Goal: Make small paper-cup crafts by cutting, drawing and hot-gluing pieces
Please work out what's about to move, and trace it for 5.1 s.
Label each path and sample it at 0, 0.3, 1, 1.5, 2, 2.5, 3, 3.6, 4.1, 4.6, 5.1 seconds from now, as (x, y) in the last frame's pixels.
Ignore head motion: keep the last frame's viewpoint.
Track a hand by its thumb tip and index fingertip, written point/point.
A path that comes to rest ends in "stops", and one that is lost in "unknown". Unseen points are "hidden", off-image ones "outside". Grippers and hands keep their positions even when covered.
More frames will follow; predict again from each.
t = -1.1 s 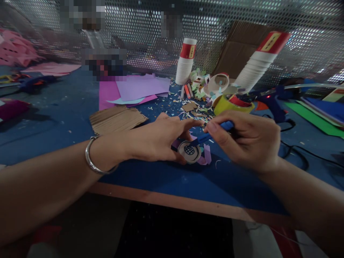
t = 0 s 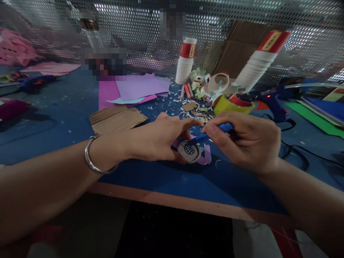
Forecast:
blue marker pen: (210, 135) (209, 134) (211, 136) (214, 137) (215, 136) (215, 140) (214, 140) (213, 142) (210, 139) (206, 140) (207, 136)
left hand: (187, 158)/(201, 127) (186, 159)/(201, 127) (186, 160)/(201, 123) (185, 161)/(202, 125) (185, 160)/(201, 125) (185, 160)/(202, 126) (186, 161)/(202, 128) (185, 160)/(202, 126) (186, 161)/(201, 127) (188, 160)/(200, 129) (187, 161)/(197, 133)
right hand: (206, 128)/(206, 133) (209, 127)/(207, 133) (208, 128)/(207, 136) (209, 127)/(211, 136) (211, 126)/(214, 136) (211, 129)/(213, 139) (210, 129)/(211, 139) (208, 129)/(212, 143) (205, 130)/(203, 137) (201, 129)/(202, 140) (205, 125)/(207, 137)

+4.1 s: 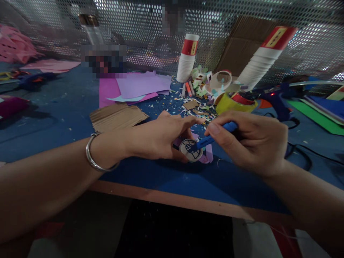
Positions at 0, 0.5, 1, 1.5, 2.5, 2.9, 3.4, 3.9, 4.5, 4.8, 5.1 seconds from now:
blue marker pen: (214, 137) (209, 137) (210, 133) (205, 134) (234, 120) (244, 109) (223, 120) (219, 125) (219, 126) (220, 125) (214, 124)
paper cup bottom with drawn grid pattern: (191, 149) (191, 149) (192, 150) (191, 149) (191, 137) (178, 115) (175, 90) (188, 79) (200, 68) stops
left hand: (188, 159)/(204, 125) (190, 158)/(203, 126) (190, 159)/(200, 131) (191, 159)/(201, 131) (192, 148)/(209, 110) (182, 123)/(194, 95) (186, 97)/(183, 72) (199, 71)/(193, 54) (195, 56)/(202, 47) (171, 70)/(174, 72) (160, 100)/(158, 100)
right hand: (209, 127)/(207, 135) (205, 126)/(205, 137) (208, 123)/(211, 135) (204, 123)/(206, 135) (236, 107)/(234, 119) (259, 93)/(255, 107) (231, 111)/(235, 121) (225, 115)/(226, 125) (224, 116)/(226, 125) (220, 120)/(225, 128) (218, 118)/(219, 123)

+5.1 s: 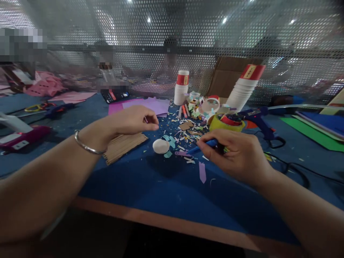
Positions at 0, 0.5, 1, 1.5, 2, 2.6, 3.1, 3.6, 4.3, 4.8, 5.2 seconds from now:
blue marker pen: (203, 147) (195, 152) (194, 155) (194, 153) (198, 155) stops
red and white paper cup: (183, 80) (183, 80) (183, 80) (183, 80) (183, 80) (184, 76) (185, 63) (179, 68) (181, 107) (176, 112) (177, 112)
left hand: (158, 127)/(156, 126) (155, 142)/(154, 143) (156, 138)/(154, 141) (154, 141)/(149, 141) (168, 82)/(173, 74) (184, 75)/(186, 69) (185, 57)/(185, 54) (173, 62)/(177, 66) (165, 111)/(169, 109) (165, 121)/(169, 117) (162, 119)/(169, 117)
right hand: (200, 145)/(202, 149) (196, 153)/(197, 153) (201, 159)/(200, 158) (204, 158)/(208, 160) (201, 155)/(210, 160) (201, 155)/(205, 156) (201, 155)/(207, 156) (201, 155)/(210, 158) (214, 141)/(217, 145) (216, 154)/(216, 156) (211, 148)/(217, 151)

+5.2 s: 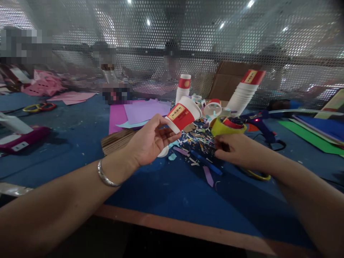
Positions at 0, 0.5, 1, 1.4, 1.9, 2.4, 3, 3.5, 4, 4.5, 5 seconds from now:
red and white paper cup: (183, 115) (184, 116) (192, 118) (194, 117) (192, 115) (191, 120) (196, 124) (196, 125) (199, 124) stops
left hand: (169, 121)/(176, 119) (173, 122)/(177, 122) (182, 128)/(184, 113) (189, 132)/(189, 119) (191, 133)/(187, 117) (189, 138)/(182, 115) (196, 140)/(187, 120) (197, 140)/(189, 125) unknown
right hand: (216, 151)/(222, 153) (203, 143)/(203, 137) (198, 147)/(196, 145) (199, 143)/(196, 143) (201, 141)/(198, 146) (199, 144)/(200, 152) (199, 135)/(202, 150) (199, 133)/(201, 150) (199, 135)/(204, 153) stops

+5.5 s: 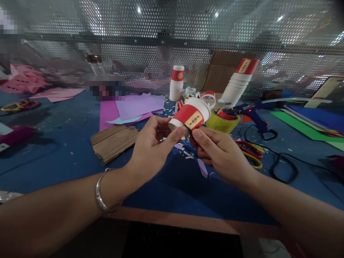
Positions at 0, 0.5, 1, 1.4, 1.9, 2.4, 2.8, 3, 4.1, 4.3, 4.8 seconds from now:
left hand: (186, 128)/(174, 125) (188, 131)/(174, 122) (189, 134)/(176, 125) (188, 129)/(176, 118) (182, 123)/(173, 113) (187, 130)/(177, 123) (188, 132)/(176, 122) (188, 130)/(177, 119) (189, 130)/(175, 117) (189, 132)/(177, 124) (190, 135)/(178, 125)

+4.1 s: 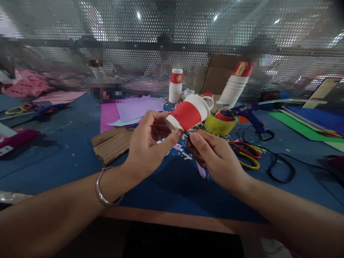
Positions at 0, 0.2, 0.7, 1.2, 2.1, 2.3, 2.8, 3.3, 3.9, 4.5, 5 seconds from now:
red and white paper cup: (188, 115) (191, 118) (190, 118) (190, 118) (191, 119) (191, 118) (192, 119) (194, 115) (192, 119) stops
left hand: (186, 131)/(173, 119) (186, 133)/(174, 125) (186, 136)/(175, 127) (187, 137)/(174, 125) (182, 133)/(174, 126) (182, 131)/(175, 126) (187, 141)/(176, 128) (181, 129)/(173, 122) (187, 139)/(174, 132) (189, 142)/(176, 132) (189, 143)/(177, 135)
right hand: (191, 134)/(192, 151) (191, 137)/(190, 151) (190, 137)/(196, 154) (190, 137)/(196, 154) (190, 139)/(193, 154) (190, 139)/(193, 154) (190, 140)/(195, 156) (191, 137)/(195, 153) (190, 142)/(197, 157) stops

